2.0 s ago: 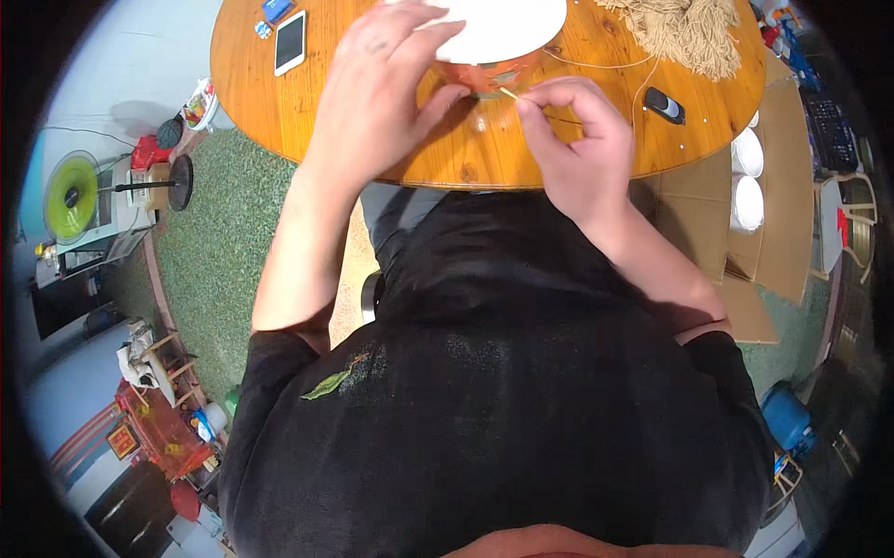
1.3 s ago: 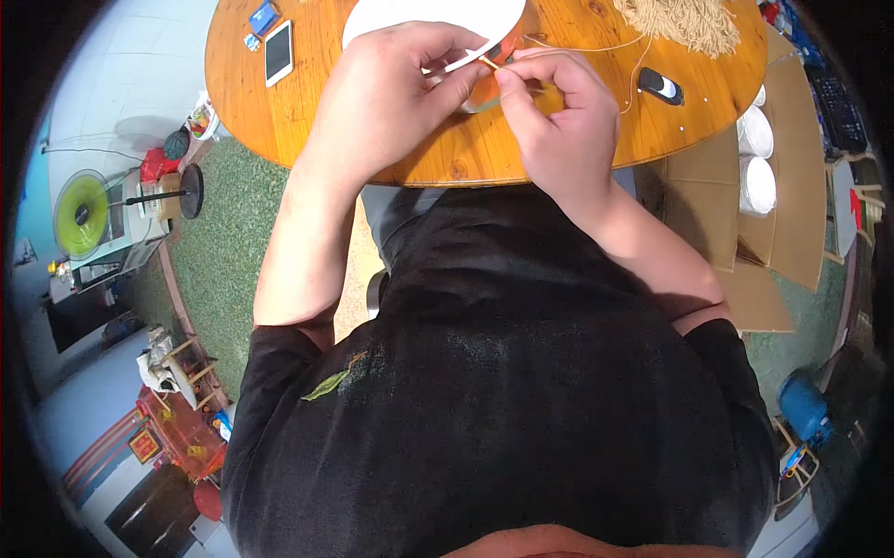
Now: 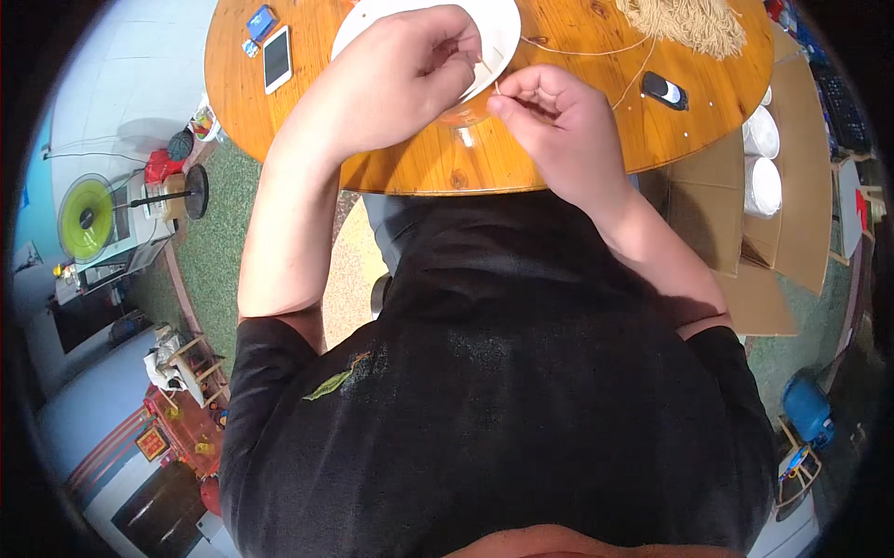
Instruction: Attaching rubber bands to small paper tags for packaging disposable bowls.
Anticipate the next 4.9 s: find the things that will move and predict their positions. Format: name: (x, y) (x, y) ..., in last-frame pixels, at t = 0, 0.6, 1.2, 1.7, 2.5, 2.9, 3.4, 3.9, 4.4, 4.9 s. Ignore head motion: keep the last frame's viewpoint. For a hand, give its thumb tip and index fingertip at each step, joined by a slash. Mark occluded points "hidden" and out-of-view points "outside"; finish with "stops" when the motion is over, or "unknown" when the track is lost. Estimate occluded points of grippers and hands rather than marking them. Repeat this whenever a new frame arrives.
orange bowl with white interior: (430, 50) (419, 39) (422, 35) (429, 31) (448, 33) (456, 28) (448, 24) (441, 31) stops
beige twine string: (587, 53) (585, 57) (588, 58) (597, 58) (540, 87) (629, 57) (629, 58) (622, 57) (610, 56) (607, 54)
left hand: (459, 82)/(478, 46) (477, 75)/(482, 59) (478, 102)/(495, 57) (473, 91)/(486, 68) (455, 40)/(450, 18) (486, 60)/(488, 36) (438, 83)/(468, 48) (422, 109)/(443, 81) (439, 101)/(482, 79) (437, 96)/(471, 71)
right hand: (496, 99)/(502, 98) (495, 93)/(494, 92) (497, 93)/(493, 95) (497, 88)/(492, 87) (506, 91)/(511, 82) (526, 80)/(523, 76) (500, 95)/(501, 90) (501, 100)/(501, 93) (507, 107)/(503, 104) (509, 107)/(505, 105)

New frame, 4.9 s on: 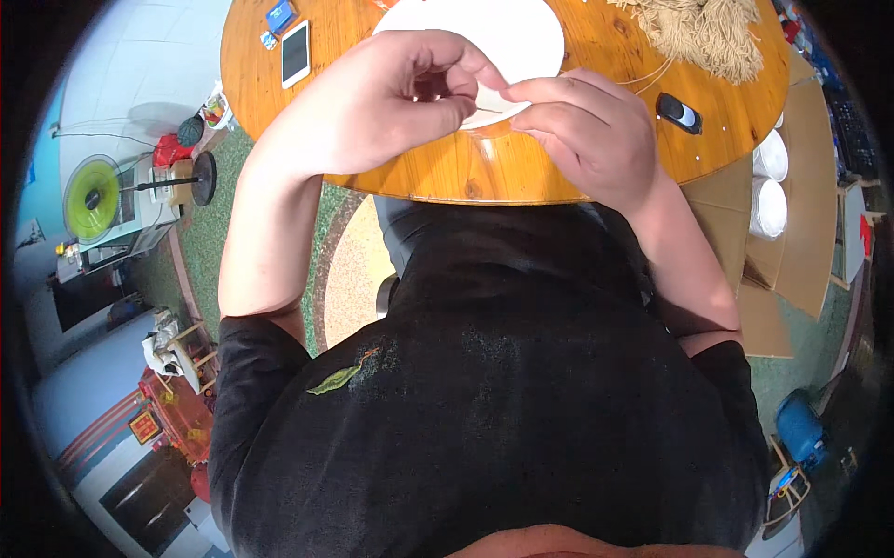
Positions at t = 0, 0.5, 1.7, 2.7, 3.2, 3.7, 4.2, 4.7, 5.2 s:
orange bowl with white interior: (471, 49) (461, 40) (467, 51) (510, 57) (509, 56) (505, 58) (501, 52) (501, 51) (487, 55)
beige twine string: (631, 81) (648, 80) (566, 78) (562, 80) (553, 81) (560, 90) (562, 89) (550, 88) (548, 88)
left hand: (462, 109)/(497, 87) (494, 93)/(503, 67) (517, 115)/(545, 40) (535, 81)/(543, 35) (544, 84)/(549, 38) (548, 96)/(546, 59) (541, 102)/(552, 85) (533, 95)/(534, 88) (508, 120)/(517, 106)
right hand: (531, 124)/(529, 124) (533, 99)/(533, 94) (548, 80)/(543, 59) (588, 85)/(602, 75) (559, 96)/(564, 82) (571, 93)/(562, 84) (572, 99)/(552, 94) (566, 90)/(574, 75) (581, 70)/(594, 69)

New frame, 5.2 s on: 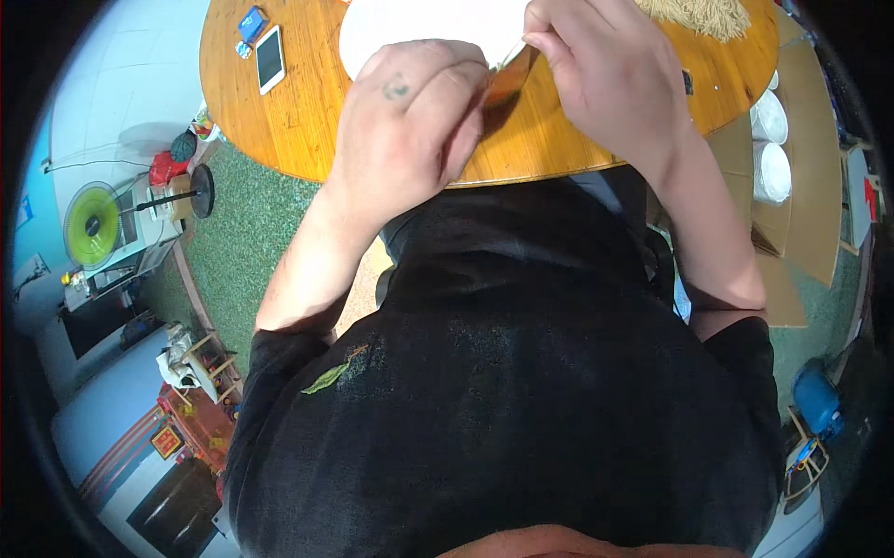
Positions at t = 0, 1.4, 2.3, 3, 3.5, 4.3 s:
orange bowl with white interior: (440, 31) (451, 27) (429, 56) (445, 83) (433, 90) (424, 89)
beige twine string: (510, 56) (586, 47) (540, 59) (505, 58) (522, 57) (527, 59)
left hand: (475, 95)/(481, 79) (492, 67)/(504, 44) (470, 40)/(493, 22) (447, 10)/outside (537, 14)/outside (512, 84)/(509, 65)
right hand: (543, 31)/(556, 27) (508, 96)/(514, 90) (529, 90)/(535, 86) (556, 90)/(568, 94) (532, 65)/(521, 69) (550, 68)/(528, 60)

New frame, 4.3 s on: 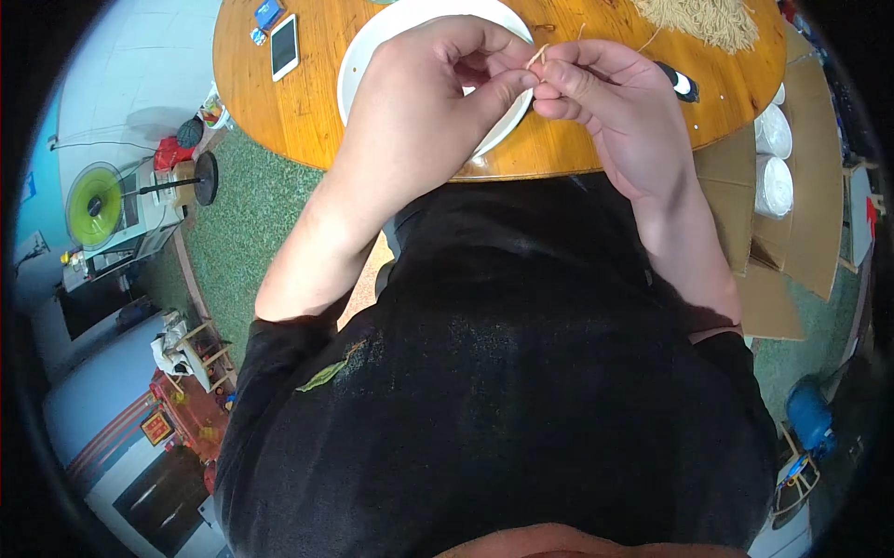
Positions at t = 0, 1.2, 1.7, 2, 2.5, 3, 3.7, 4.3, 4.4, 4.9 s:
beige twine string: (538, 57) (539, 64) (529, 67) (530, 71) (530, 71) (533, 68) (518, 69) (539, 69) (544, 67) (544, 74)
left hand: (523, 80)/(521, 62) (526, 77)/(542, 48) (518, 81)/(535, 28) (540, 86)/(562, 38) (546, 92)/(549, 34) (520, 79)/(524, 27) (520, 105)/(512, 43) (524, 97)/(518, 50) (517, 95)/(510, 52) (514, 81)/(497, 43)
right hand: (560, 66)/(538, 58) (549, 68)/(560, 61) (546, 62)/(557, 60) (542, 63)/(554, 63) (539, 71)/(553, 65) (541, 69)/(556, 66) (537, 63)/(545, 62) (556, 71)/(567, 56) (552, 74)/(579, 60) (537, 90)/(555, 69)

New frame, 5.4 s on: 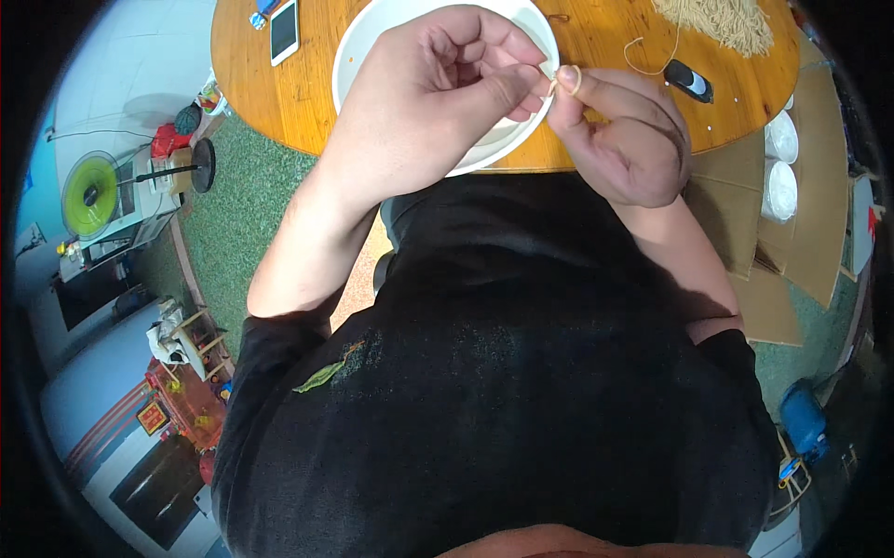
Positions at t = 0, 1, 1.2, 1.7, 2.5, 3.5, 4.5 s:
orange bowl with white interior: (444, 81) (443, 73) (438, 76) (459, 51) (416, 52) (356, 47) (325, 87)
beige twine string: (566, 77) (560, 83) (558, 92) (568, 101) (609, 103) (400, 173) (435, 11)
left hand: (540, 99)/(546, 85) (509, 85)/(512, 78) (506, 77)/(505, 70) (534, 152)/(558, 92) (465, 162)/(425, 88) (265, 115)/(261, 69) (436, 126)/(378, 88)
right hand: (549, 87)/(582, 109) (577, 102)/(631, 102) (592, 104)/(636, 99) (567, 124)/(598, 99) (557, 151)/(560, 147) (544, 278)/(517, 260) (461, 17)/(441, 12)

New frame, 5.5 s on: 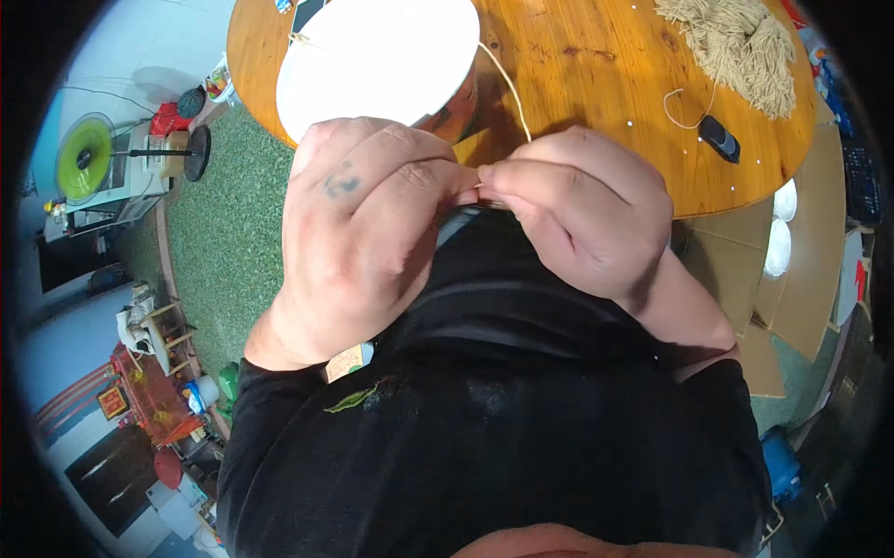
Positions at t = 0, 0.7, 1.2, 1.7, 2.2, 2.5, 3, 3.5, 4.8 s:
orange bowl with white interior: (380, 67) (402, 81) (401, 81) (387, 75) (395, 67) (392, 67) (396, 68) (394, 74) (402, 96)
beige twine string: (513, 95) (504, 66) (505, 57) (483, 58) (461, 74) (465, 69) (498, 60) (479, 79) (473, 117)
left hand: (445, 189)/(459, 175) (414, 89)/(428, 65) (428, 101)/(432, 92) (433, 79)/(433, 89) (424, 74)/(425, 71) (430, 77)/(436, 65) (449, 95)/(482, 67) (431, 86)/(441, 69) (421, 64)/(418, 71)
right hand: (497, 187)/(498, 174) (480, 115)/(484, 110) (470, 109)/(476, 100) (476, 123)/(476, 117) (489, 76)/(501, 45) (478, 79)/(491, 62) (502, 77)/(520, 68) (483, 82)/(512, 64) (497, 147)/(511, 148)

